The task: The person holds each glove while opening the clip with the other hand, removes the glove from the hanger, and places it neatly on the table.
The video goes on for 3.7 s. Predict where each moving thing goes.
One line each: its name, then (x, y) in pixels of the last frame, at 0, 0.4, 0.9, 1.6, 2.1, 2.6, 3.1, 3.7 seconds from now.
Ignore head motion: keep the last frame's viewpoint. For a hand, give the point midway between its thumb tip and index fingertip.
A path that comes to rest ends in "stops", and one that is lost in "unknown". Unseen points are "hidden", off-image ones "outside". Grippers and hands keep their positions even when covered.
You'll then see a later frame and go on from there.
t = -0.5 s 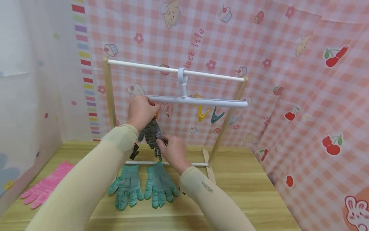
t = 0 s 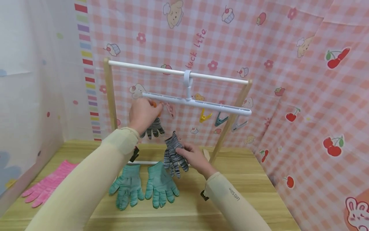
gray striped glove: (174, 156) (184, 171) (187, 185) (189, 180) (187, 189) stops
white clip hanger: (190, 102) (189, 101) (188, 100) (188, 100) (188, 100) (192, 100) (200, 101) hidden
mint green clip: hidden hidden hidden (141, 102) (141, 102) (146, 108) (151, 110) hidden
left hand: (161, 109) (161, 109) (159, 109) (157, 111) (137, 102) (146, 105) (154, 108) unknown
right hand: (176, 149) (186, 165) (190, 177) (169, 189) (166, 161) (159, 127) (159, 132) unknown

